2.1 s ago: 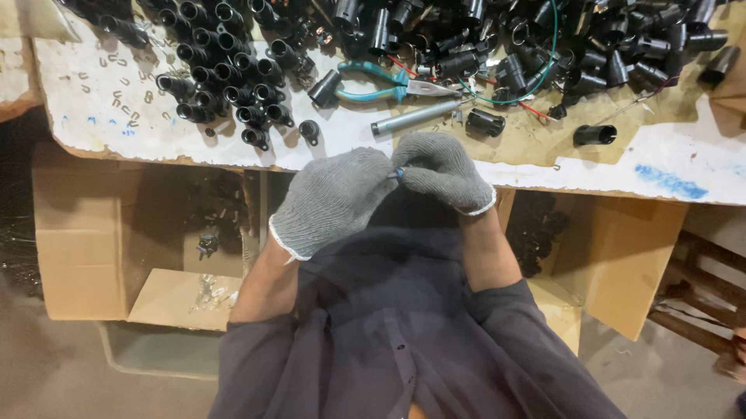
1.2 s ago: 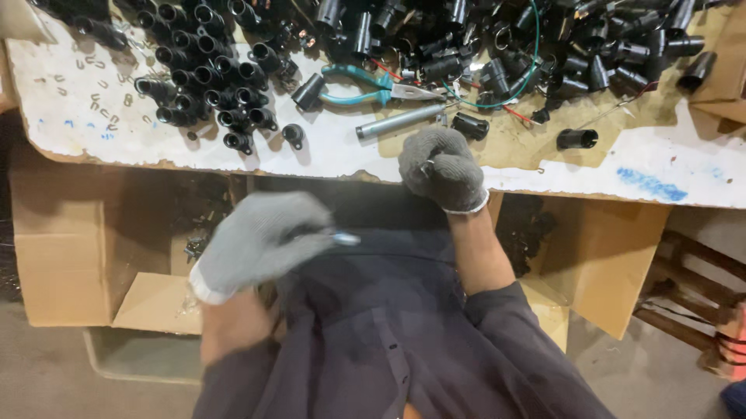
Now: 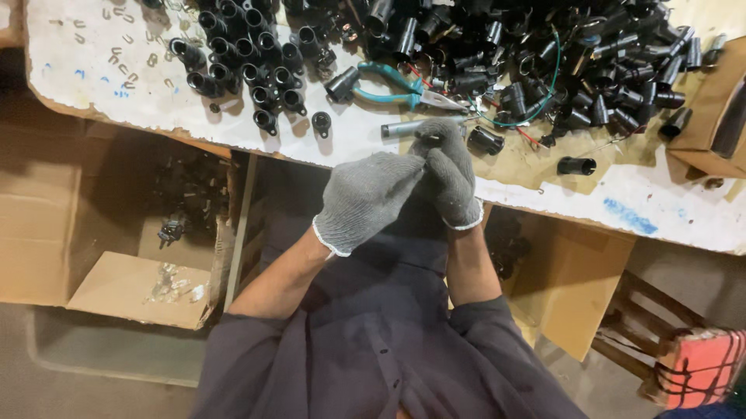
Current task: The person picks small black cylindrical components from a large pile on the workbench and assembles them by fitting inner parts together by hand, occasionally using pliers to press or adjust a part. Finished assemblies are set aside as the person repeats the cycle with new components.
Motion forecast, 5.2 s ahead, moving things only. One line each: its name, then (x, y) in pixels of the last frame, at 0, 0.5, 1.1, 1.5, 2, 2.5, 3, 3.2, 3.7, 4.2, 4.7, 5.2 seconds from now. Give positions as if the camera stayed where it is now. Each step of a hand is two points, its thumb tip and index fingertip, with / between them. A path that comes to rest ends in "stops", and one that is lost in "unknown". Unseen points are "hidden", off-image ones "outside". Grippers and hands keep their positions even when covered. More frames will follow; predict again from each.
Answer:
silver screwdriver: (413, 128) (413, 128) (413, 128) (413, 128) (413, 128) (413, 128) (413, 128) (413, 128) (417, 149) (419, 129) stops
small black socket insert with pins: (431, 140) (430, 143) hidden hidden hidden hidden hidden hidden (440, 215) (429, 235) (412, 265) hidden
left hand: (417, 174)/(421, 159) (413, 170)/(416, 157) (425, 185)/(426, 163) (262, 9)/(265, 5) (251, 28)/(264, 17) (394, 71)/(380, 47) (377, 172)/(398, 153) (380, 188)/(411, 159) (382, 170)/(388, 145) (411, 238)/(418, 203) (383, 259)/(406, 233) (407, 257)/(399, 250)
right hand: (429, 157)/(420, 134) (428, 154)/(424, 133) (414, 147)/(419, 120) (421, 139)/(424, 101) (441, 149)/(417, 115) (428, 155)/(415, 130) (384, 173)/(431, 143) (386, 165)/(402, 148) (412, 185)/(420, 197) (406, 237)/(407, 214) (393, 291)/(381, 262) (488, 232)/(455, 255)

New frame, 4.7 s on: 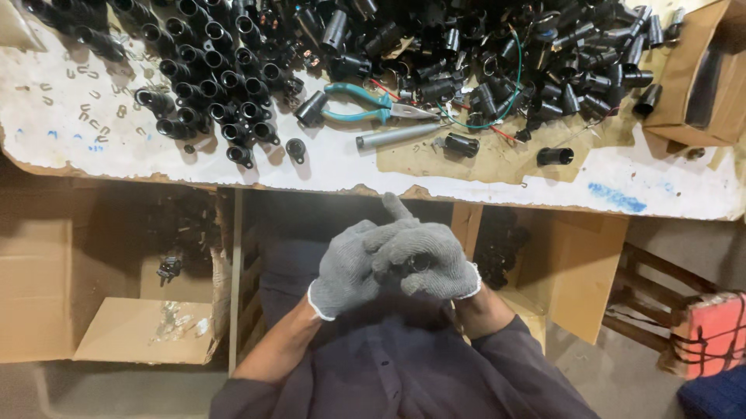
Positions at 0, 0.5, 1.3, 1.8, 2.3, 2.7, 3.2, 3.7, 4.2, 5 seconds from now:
silver screwdriver: (400, 136) (400, 136) (400, 136) (400, 136) (400, 136) (400, 136) (400, 136) (400, 136) (400, 136) (450, 188)
small black socket insert with pins: (417, 263) hidden hidden (430, 223) (427, 223) (424, 227) (427, 236) (416, 245) (470, 160) (450, 182)
left hand: (388, 262)/(407, 232) (411, 257)/(402, 250) (381, 223)/(382, 200) (407, 232)/(393, 233) (410, 233)/(388, 241) (414, 226)/(405, 233) (409, 246)/(413, 238) (402, 253)/(407, 224) (393, 150)/(383, 120) (428, 212)/(447, 190)
right hand: (401, 291)/(385, 265) (489, 219)/(459, 247) (393, 235)/(402, 238) (467, 177)/(463, 202) (474, 169)/(457, 179) (473, 173)/(454, 185) (446, 236)/(413, 231) (405, 276)/(394, 257) (444, 141)/(460, 138) (433, 161)/(447, 155)

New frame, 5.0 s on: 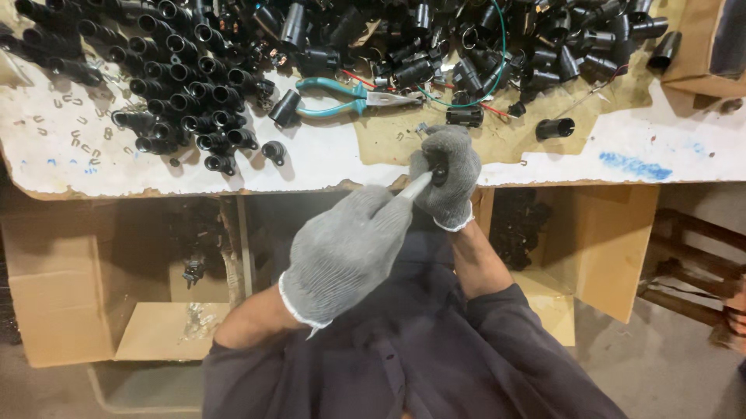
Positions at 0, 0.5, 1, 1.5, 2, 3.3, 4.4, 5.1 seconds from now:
silver screwdriver: (410, 192) (408, 194) (421, 199) (424, 201) (427, 202) (425, 205) (420, 192) (431, 184)
small black socket insert with pins: (438, 173) (432, 182) (429, 185) (432, 183) (436, 180) (432, 187) (438, 169) (452, 169)
left hand: (397, 215)/(413, 192) (396, 216)/(409, 189) (413, 230)/(408, 200) (408, 187)/(403, 185) (423, 232)/(418, 198) (421, 239)/(416, 205) (404, 229)/(411, 191) (418, 223)/(424, 180)
right hand: (419, 153)/(431, 146) (414, 166)/(421, 159) (404, 173)/(415, 164) (404, 179)/(406, 165) (418, 160)/(424, 156) (407, 175)/(422, 162) (424, 136)/(431, 135) (435, 145)/(450, 138)

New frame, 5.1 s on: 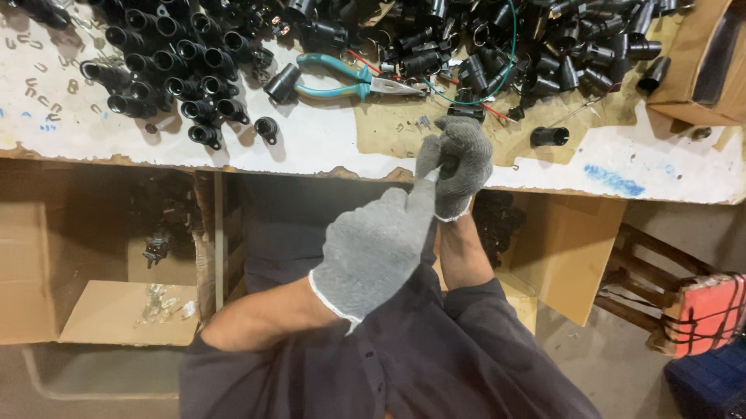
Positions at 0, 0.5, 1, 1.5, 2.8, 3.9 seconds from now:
silver screwdriver: (429, 178) (440, 188) (438, 187) (437, 187) hidden (400, 224)
small black socket insert with pins: (448, 165) (446, 166) (450, 164) (453, 161) hidden (462, 157)
left hand: (414, 216)/(425, 173) (448, 212)/(444, 196) (448, 150)/(436, 131) (443, 210)/(439, 182) (439, 210)/(445, 192) (384, 256)/(392, 238)
right hand: (433, 139)/(450, 134) (431, 138)/(444, 137) (422, 134)/(436, 130) (434, 129)/(453, 122) (426, 142)/(439, 141) (445, 134)/(464, 123)

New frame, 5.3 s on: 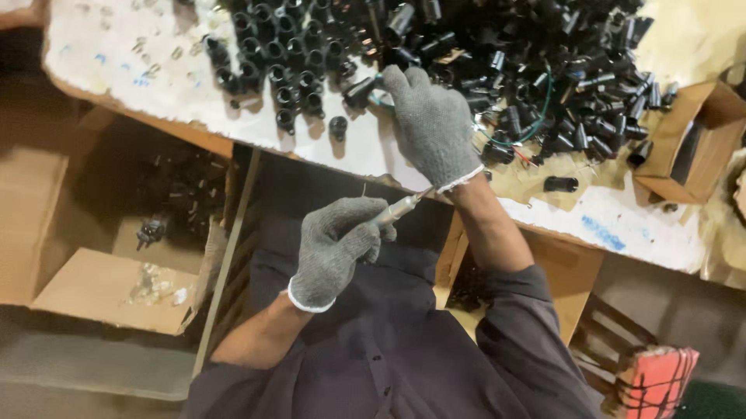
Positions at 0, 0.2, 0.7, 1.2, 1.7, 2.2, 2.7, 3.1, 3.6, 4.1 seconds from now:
teal-handled pliers: (380, 98) (387, 105) (461, 97) (407, 225) (450, 227) (475, 211) (485, 212) (484, 213) (481, 220) (465, 222)
silver screwdriver: (393, 213) (386, 207) (370, 187) (396, 156) (397, 211) (408, 240) (414, 243) (415, 244) (413, 241) (408, 240)
left hand: (374, 230)/(381, 207) (368, 222)/(376, 198) (354, 204)/(367, 177) (389, 177)/(407, 168) (386, 225)/(387, 201) (398, 255)/(404, 225) (403, 260)/(405, 226) (403, 263)/(408, 228) (400, 258)/(403, 225) (393, 259)/(399, 225)
right hand: (379, 109)/(392, 81) (383, 107)/(383, 66) (489, 76)/(488, 80) (420, 252)/(425, 224) (432, 249)/(423, 219) (462, 192)/(473, 169) (473, 201)/(482, 182) (471, 197)/(481, 183) (452, 205)/(481, 201) (428, 212)/(462, 212)

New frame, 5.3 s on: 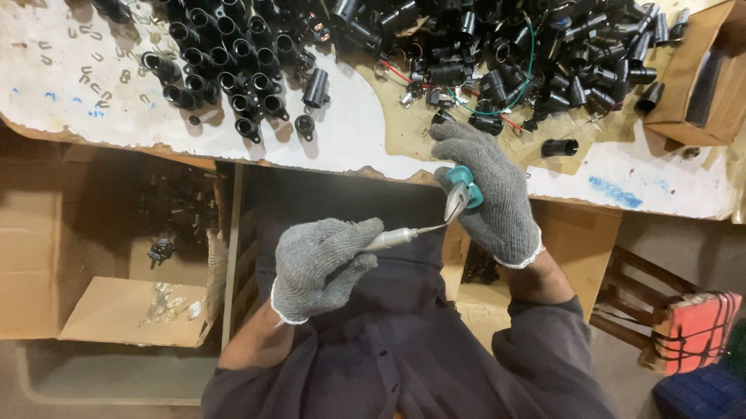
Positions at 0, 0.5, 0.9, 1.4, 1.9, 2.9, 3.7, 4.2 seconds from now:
teal-handled pliers: (462, 191) (460, 192) (460, 194) (459, 197) (459, 212) (471, 198) (446, 180) (388, 88)
silver screwdriver: (389, 240) (392, 238) (394, 240) (392, 241) (394, 246) (391, 237) (379, 232) (349, 228)
left hand: (379, 260)/(375, 222) (380, 259)/(376, 222) (382, 259)/(378, 225) (379, 261)/(377, 225) (383, 268)/(380, 230) (383, 255)/(375, 222) (366, 247)/(366, 217) (338, 242)/(334, 215)
right hand: (433, 177)/(438, 148) (431, 180)/(437, 159) (430, 186)/(437, 169) (428, 187)/(436, 170) (414, 212)/(438, 198) (431, 169)/(462, 176) (415, 176)/(424, 169) (419, 105)/(447, 94)

